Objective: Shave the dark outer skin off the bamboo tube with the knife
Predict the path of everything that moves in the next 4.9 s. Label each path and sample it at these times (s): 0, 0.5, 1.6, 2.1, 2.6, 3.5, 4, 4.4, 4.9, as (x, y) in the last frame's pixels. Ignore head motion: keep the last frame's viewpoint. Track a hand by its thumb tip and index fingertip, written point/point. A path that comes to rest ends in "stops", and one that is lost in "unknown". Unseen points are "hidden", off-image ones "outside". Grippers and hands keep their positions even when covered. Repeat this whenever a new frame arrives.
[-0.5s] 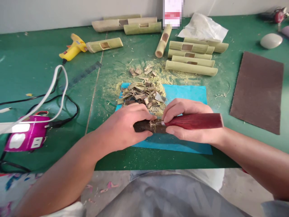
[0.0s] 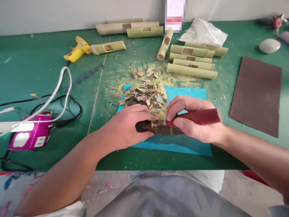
red-handled carving knife: (192, 118) (189, 118) (190, 119) (193, 120) (211, 115) (189, 118) (193, 120) (218, 119) (190, 119)
left hand: (150, 130)/(156, 122) (151, 129)/(154, 126) (150, 130)/(155, 123) (150, 130)/(152, 126) (150, 130)/(155, 121) (151, 129)/(151, 127) (150, 130)/(153, 126) (150, 130)/(155, 121) (150, 130)/(150, 127)
right hand: (169, 121)/(171, 124) (166, 130)/(168, 128) (165, 122)/(169, 126) (168, 125)/(175, 134) (195, 114)/(190, 127) (174, 145)/(168, 130) (166, 124)/(172, 132) (194, 118)/(194, 131) (185, 148)/(169, 127)

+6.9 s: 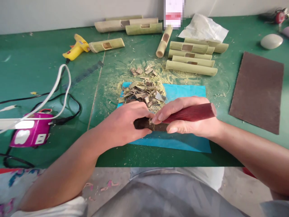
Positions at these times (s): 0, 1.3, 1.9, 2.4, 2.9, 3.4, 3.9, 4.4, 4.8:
red-handled carving knife: (185, 115) (197, 108) (184, 114) (214, 111) (186, 108) (180, 110) (185, 114) (194, 113) (203, 113)
left hand: (151, 127)/(149, 125) (149, 127)/(154, 120) (149, 127)/(153, 122) (148, 128)/(154, 119) (150, 126)/(152, 123) (151, 126)/(151, 125) (151, 126)/(149, 126) (150, 126)/(152, 123) (153, 128)/(155, 122)
right hand: (164, 139)/(162, 123) (193, 116)/(164, 104) (189, 136)/(155, 114) (183, 112)/(189, 126) (190, 115)/(169, 115) (175, 117)/(164, 118) (157, 127)/(166, 128) (164, 119)/(175, 128) (169, 117)/(182, 129)

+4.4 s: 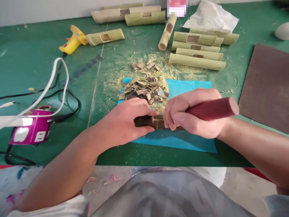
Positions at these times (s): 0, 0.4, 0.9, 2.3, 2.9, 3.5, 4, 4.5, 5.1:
red-handled carving knife: (202, 111) (213, 112) (222, 107) (199, 114) (226, 118) (203, 113) (199, 114) (234, 112) (213, 110)
left hand: (152, 125)/(154, 121) (155, 126)/(158, 120) (155, 127)/(156, 124) (154, 127)/(157, 123) (154, 125)/(159, 117) (154, 126)/(155, 123) (154, 127)/(156, 122) (153, 125)/(160, 116) (155, 127)/(160, 118)
right hand: (169, 117)/(181, 128) (174, 116)/(188, 129) (203, 116)/(194, 127) (194, 133)/(177, 122) (192, 110)/(194, 128) (214, 135)/(181, 119) (220, 142)/(174, 117) (200, 108)/(204, 126) (212, 116)/(183, 117)

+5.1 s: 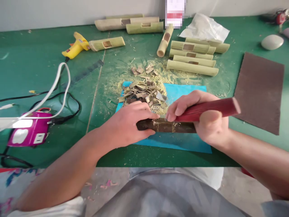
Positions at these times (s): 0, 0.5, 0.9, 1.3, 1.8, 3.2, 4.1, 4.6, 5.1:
red-handled carving knife: (203, 112) (191, 114) (191, 113) (190, 113) (190, 112) (214, 115) (198, 121) (205, 120) (207, 125)
left hand: (153, 128)/(158, 120) (153, 127)/(154, 124) (153, 128)/(153, 125) (153, 127)/(155, 124) (152, 128)/(153, 126) (153, 129)/(159, 121) (155, 126)/(151, 127) (155, 127)/(152, 127) (156, 129)/(157, 125)
right hand: (201, 117)/(179, 119) (189, 128)/(173, 119) (183, 128)/(172, 118) (182, 127)/(172, 118) (185, 124)/(172, 117) (183, 113)/(189, 126) (160, 129)/(178, 131) (169, 117)/(185, 128) (170, 119)/(188, 134)

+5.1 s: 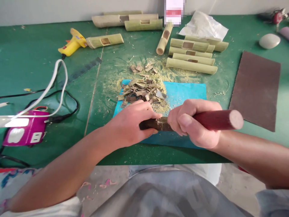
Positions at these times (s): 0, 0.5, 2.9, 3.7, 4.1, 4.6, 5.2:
red-handled carving knife: (208, 121) (247, 109) hidden (137, 133) (145, 130) (142, 129) (142, 130)
left hand: (156, 127)/(157, 123) (155, 126)/(159, 118) unknown
right hand: (171, 116)/(188, 130) (222, 100)/(224, 124) (179, 128)/(177, 118) (175, 130)/(175, 119) stops

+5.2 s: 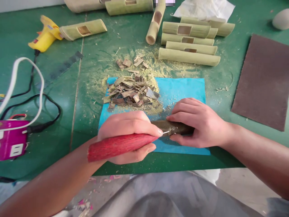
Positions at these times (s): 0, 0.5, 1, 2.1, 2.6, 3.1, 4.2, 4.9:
red-handled carving knife: (127, 143) (122, 150) (123, 148) (120, 146) (129, 143) (116, 141) (115, 149) (115, 143)
left hand: (157, 141)/(162, 137) (153, 138)/(158, 141) (156, 141)/(161, 141) (154, 137)/(159, 137) (159, 138)/(163, 137) (154, 133)/(160, 136) (149, 136)/(156, 139) (157, 137)/(155, 135)

